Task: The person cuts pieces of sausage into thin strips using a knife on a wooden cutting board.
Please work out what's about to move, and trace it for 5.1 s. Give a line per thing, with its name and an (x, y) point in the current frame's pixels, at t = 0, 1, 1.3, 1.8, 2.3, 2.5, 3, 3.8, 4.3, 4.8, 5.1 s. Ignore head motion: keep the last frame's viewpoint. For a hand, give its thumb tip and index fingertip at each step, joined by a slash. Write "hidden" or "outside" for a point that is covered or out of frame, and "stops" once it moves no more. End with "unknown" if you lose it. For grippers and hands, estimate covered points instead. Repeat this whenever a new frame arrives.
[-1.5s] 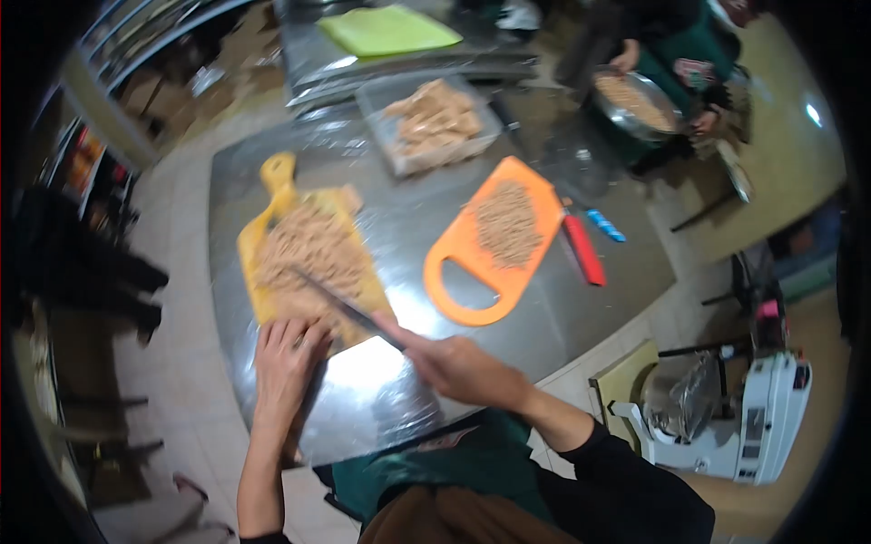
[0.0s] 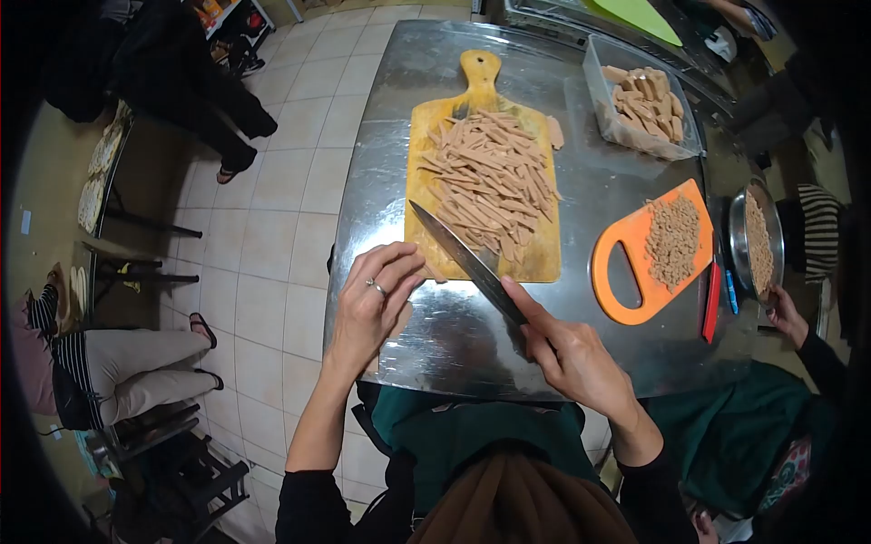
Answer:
large kitchen knife with black handle: (483, 277) (477, 286) (480, 261) (460, 283) (459, 285) (458, 284) (432, 249) (542, 254) (474, 298) (476, 304) (495, 279)
flat sausage slice: (400, 320) (400, 320) (400, 320) (400, 320) (400, 320) (400, 320) (400, 320) (400, 320) (400, 320) (407, 295) (437, 256)
left hand: (419, 281)/(417, 258) (418, 266)/(403, 250) (421, 261)/(409, 245) (422, 262)/(410, 242) (422, 262)/(411, 242) (425, 264)/(411, 243) (424, 265)/(413, 246) (419, 232)/(411, 217) (367, 338)/(354, 316) (395, 301)/(389, 293) (423, 257)/(424, 247)
right hand: (533, 334)/(511, 274) (535, 355)/(513, 291) (531, 327)/(508, 267) (514, 354)/(488, 290) (505, 361)/(483, 295) (506, 362)/(482, 294) (479, 316)/(456, 248) (564, 308)/(569, 239) (513, 353)/(498, 293) (512, 343)/(496, 286) (531, 327)/(516, 266)

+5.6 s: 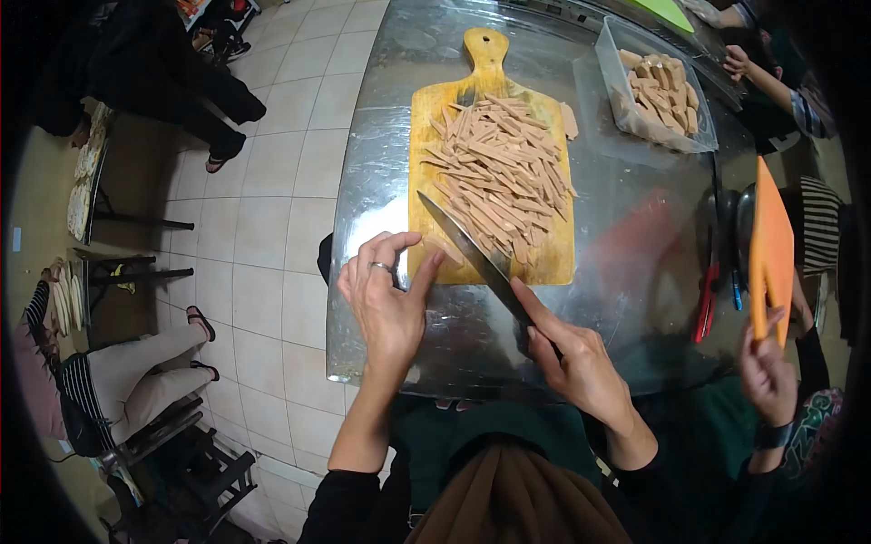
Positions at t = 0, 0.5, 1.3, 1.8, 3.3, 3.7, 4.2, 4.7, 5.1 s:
large kitchen knife with black handle: (489, 269) (478, 270) (479, 274) (473, 279) (456, 266) (459, 262) (456, 258) (436, 227) (445, 257)
flat sausage slice: (440, 248) (438, 248) (429, 247) (421, 244) (420, 249) (436, 246) (431, 246) (435, 247) (427, 246)
left hand: (437, 259)/(412, 239) (437, 256)/(418, 240) (430, 255)/(409, 235) (423, 243)/(400, 230) (429, 250)/(404, 234) (436, 257)/(410, 234) (435, 259)/(412, 232) (436, 257)/(415, 234) (427, 259)/(408, 239)
right hand: (537, 342)/(518, 278) (541, 349)/(515, 284) (531, 367)/(517, 287) (515, 346)/(507, 291) (508, 341)/(483, 271) (507, 337)/(483, 263) (512, 347)/(478, 272) (487, 304)/(455, 231) (501, 344)/(467, 268)

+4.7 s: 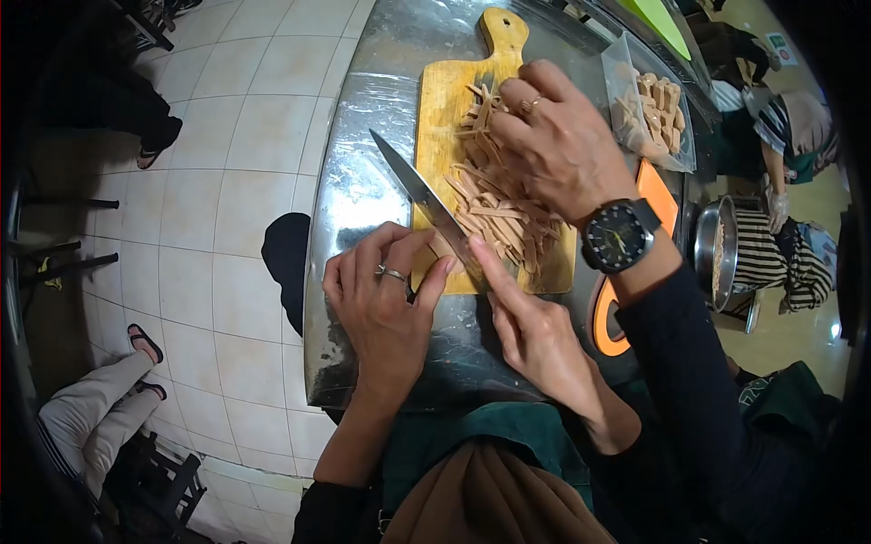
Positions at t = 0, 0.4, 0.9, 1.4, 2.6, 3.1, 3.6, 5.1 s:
large kitchen knife with black handle: (449, 228) (461, 264) (453, 242) (463, 252) (468, 244) (469, 279) (480, 254) (447, 254)
flat sausage slice: hidden hidden hidden hidden hidden (375, 394) (381, 378) (441, 266)
left hand: (444, 262)/(423, 235) (433, 264)/(417, 241) (434, 258)/(420, 234) (434, 256)/(421, 237) (435, 253)/(421, 236) (336, 335)/(327, 314) (377, 370)/(365, 369) (434, 271)/(418, 245)
right hand: (497, 313)/(483, 238) (512, 354)/(497, 282) (504, 337)/(486, 263) (515, 335)/(498, 259) (513, 312)/(504, 241) (515, 336)/(500, 284) (525, 311)/(514, 256) (510, 337)/(490, 269)

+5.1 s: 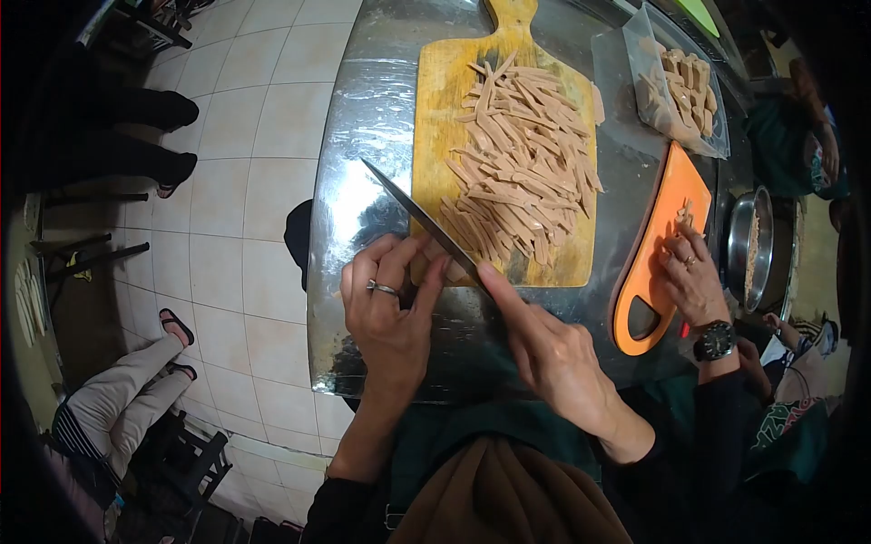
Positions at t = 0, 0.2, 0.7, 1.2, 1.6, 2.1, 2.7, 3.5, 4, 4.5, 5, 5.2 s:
large kitchen knife with black handle: (449, 246) (452, 221) (460, 264) (442, 219) (453, 259) (450, 260) (453, 219) (610, 227) (626, 257) (663, 199) (633, 142) (628, 135)
left hand: (438, 263)/(417, 237) (438, 266)/(421, 239) (433, 267)/(416, 240) (430, 266)/(416, 242) (429, 268)/(414, 244) (428, 267)/(416, 248) (426, 264)/(416, 247) (441, 198)/(430, 181) (517, 121)/(517, 108) (343, 2)/(349, 3) (364, 15)/(364, 17) (367, 14)/(364, 18)
right hand: (517, 335)/(491, 264) (508, 304)/(490, 227) (516, 349)/(496, 279) (494, 298)/(478, 218) (511, 350)/(492, 274) (507, 353)/(489, 278) (502, 287)/(492, 210) (604, 284)/(610, 223) (617, 308)/(621, 254) (652, 226)/(665, 178) (631, 167)/(630, 120) (633, 169)/(624, 125)

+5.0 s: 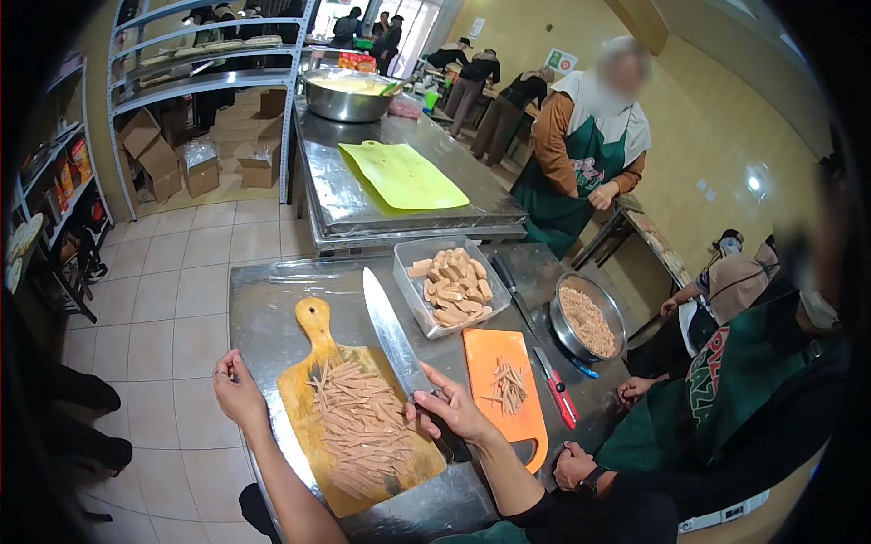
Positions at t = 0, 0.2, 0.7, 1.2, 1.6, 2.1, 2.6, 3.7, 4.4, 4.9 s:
large kitchen knife with black handle: (412, 377) (409, 373) (410, 378) (410, 378) (411, 377) (410, 377) (413, 375) (476, 350) (496, 352) (476, 354)
right hand: (415, 395)/(407, 361) (418, 395)/(407, 364) (419, 399)/(408, 368) (420, 399)/(407, 369) (420, 399)/(409, 368) (420, 399)/(408, 367) (421, 397)/(410, 366) (474, 364)/(474, 334) (495, 368)/(490, 331) (475, 374)/(473, 335)

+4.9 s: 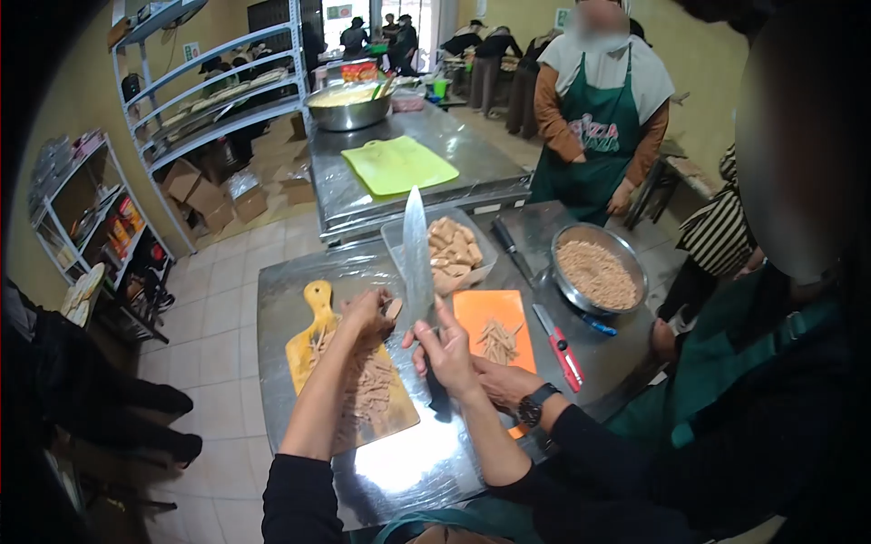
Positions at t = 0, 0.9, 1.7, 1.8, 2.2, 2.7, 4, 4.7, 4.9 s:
large kitchen knife with black handle: (421, 306) (413, 310) (366, 368) (358, 393) (346, 421) (343, 428) (345, 425) (362, 395) (359, 402)
flat sausage slice: (393, 310) (370, 278) (296, 418) (294, 420) (283, 429) (306, 434) (328, 426) (321, 428) (322, 429)
left hand: (398, 324)/(386, 304) (376, 284)/(372, 281) (289, 409)/(282, 398) (286, 411)/(279, 400) (282, 426)/(272, 414) (306, 432)/(297, 422) (341, 443)/(316, 418) stops
right hand: (415, 324)/(421, 289) (407, 329)/(412, 294) (382, 400)/(376, 347) (378, 424)/(364, 370) (375, 457)/(352, 407) (378, 460)/(353, 416) (382, 462)/(358, 424) (388, 440)/(375, 389) (386, 443)/(373, 395)

